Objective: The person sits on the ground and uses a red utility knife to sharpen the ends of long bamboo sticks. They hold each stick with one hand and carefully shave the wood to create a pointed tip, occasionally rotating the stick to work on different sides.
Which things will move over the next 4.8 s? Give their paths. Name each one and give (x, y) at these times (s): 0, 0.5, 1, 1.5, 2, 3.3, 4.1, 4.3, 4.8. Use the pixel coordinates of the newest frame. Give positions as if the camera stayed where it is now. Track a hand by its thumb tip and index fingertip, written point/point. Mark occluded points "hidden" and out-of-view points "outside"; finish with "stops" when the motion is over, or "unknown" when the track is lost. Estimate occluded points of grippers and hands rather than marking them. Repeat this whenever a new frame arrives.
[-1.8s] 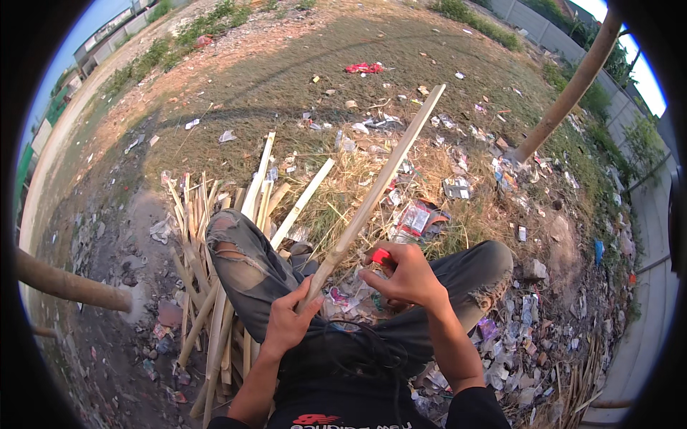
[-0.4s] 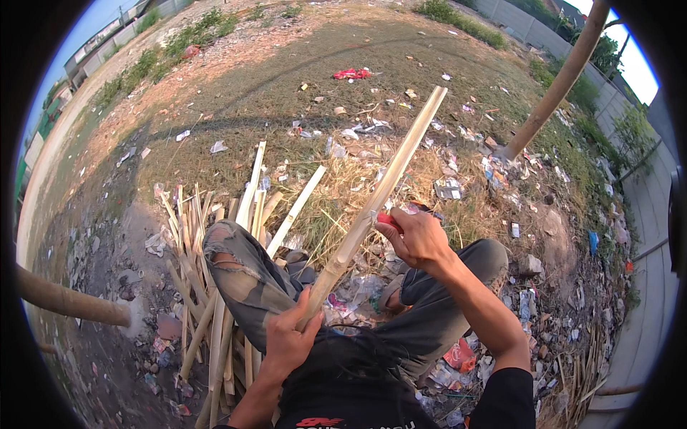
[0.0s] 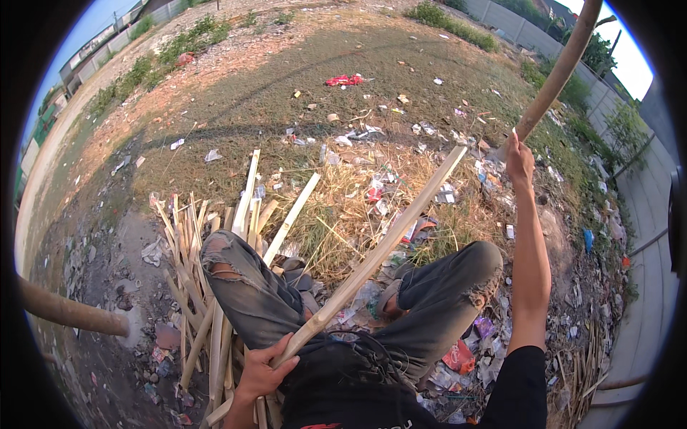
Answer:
long split bamboo stick: (365, 270) (347, 232) (348, 243) (367, 284) (357, 238) (354, 253) (343, 259) (340, 245) (338, 253)
red utility knife: (514, 139) (398, 216) (367, 233) (507, 158) (433, 199) (452, 163) (497, 154) (499, 149) (456, 156)
left hand: (296, 359)/(288, 334) (298, 328)/(295, 306) (301, 335)/(297, 313) (283, 365)/(278, 342) (302, 333)/(288, 305) (290, 343)/(279, 316) (260, 346)/(252, 323) (259, 337)/(249, 311) (257, 343)/(247, 318)
right hand: (507, 132)/(504, 150) (392, 221)/(407, 228) (363, 248)/(377, 243) (504, 148)/(496, 167) (426, 203)/(435, 215) (446, 163)/(451, 181) (497, 145)/(498, 163) (486, 145)/(489, 161) (442, 166)/(456, 161)

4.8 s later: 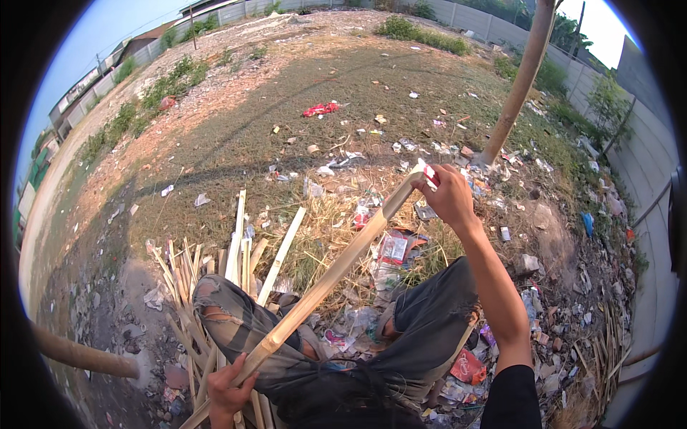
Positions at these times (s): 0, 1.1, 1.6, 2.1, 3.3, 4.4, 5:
long split bamboo stick: (324, 285) (309, 303) (324, 291) (319, 313) (303, 316) (295, 315) (292, 322)
red utility knife: (429, 173) (479, 159) (423, 184) (365, 252) (334, 283) (344, 277) (346, 275)
left hand: (256, 377)/(243, 354) (247, 383)/(236, 363) (275, 381)/(262, 356) (302, 351)/(298, 336) (285, 346)/(280, 331) (276, 349)/(269, 334) (281, 347)/(273, 337)
right hand: (416, 186)/(431, 177) (467, 157)/(479, 153) (399, 182)/(396, 194) (338, 258)/(349, 259) (331, 282)/(353, 278) (340, 283)/(359, 280) (340, 284)/(359, 280)

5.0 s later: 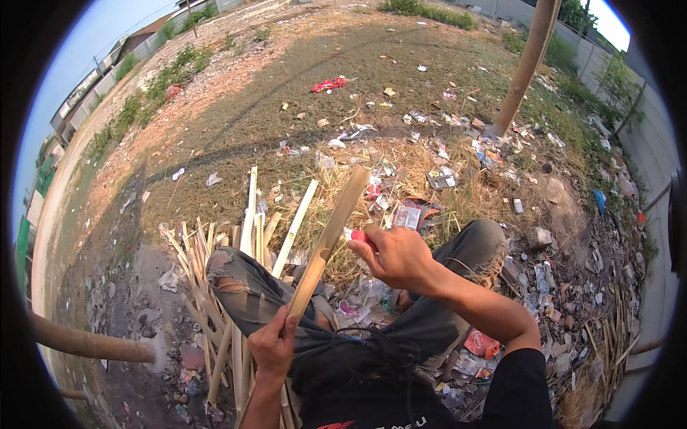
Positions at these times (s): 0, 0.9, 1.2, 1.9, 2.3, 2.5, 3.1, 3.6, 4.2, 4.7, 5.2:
long split bamboo stick: (306, 287) (303, 295) (311, 289) (310, 294) (300, 292) (306, 292) (308, 297) (310, 290) (356, 274) (390, 246) (386, 238)
red utility knife: (360, 236) (443, 150) (408, 187) (404, 170) (358, 243) (339, 261) (378, 202) (445, 147) (414, 210) (448, 207) (470, 163)
left hand: (295, 314)/(287, 305) (287, 329)/(280, 324) (294, 318)/(285, 310) (289, 324)/(282, 317) (284, 320)/(280, 316) (289, 320)/(283, 315) (287, 329)/(280, 324) (288, 325)/(282, 320) (327, 331)/(315, 308) (313, 333)/(304, 313) (294, 352)/(291, 330)
right hand: (353, 245)/(372, 242) (436, 139)/(442, 165) (379, 184)/(380, 195) (402, 180)/(413, 189) (352, 254)/(368, 248) (341, 261)/(360, 256) (369, 216)/(385, 215) (427, 149)/(440, 166) (393, 207)/(396, 227) (425, 200)/(424, 220) (452, 150)/(432, 165)

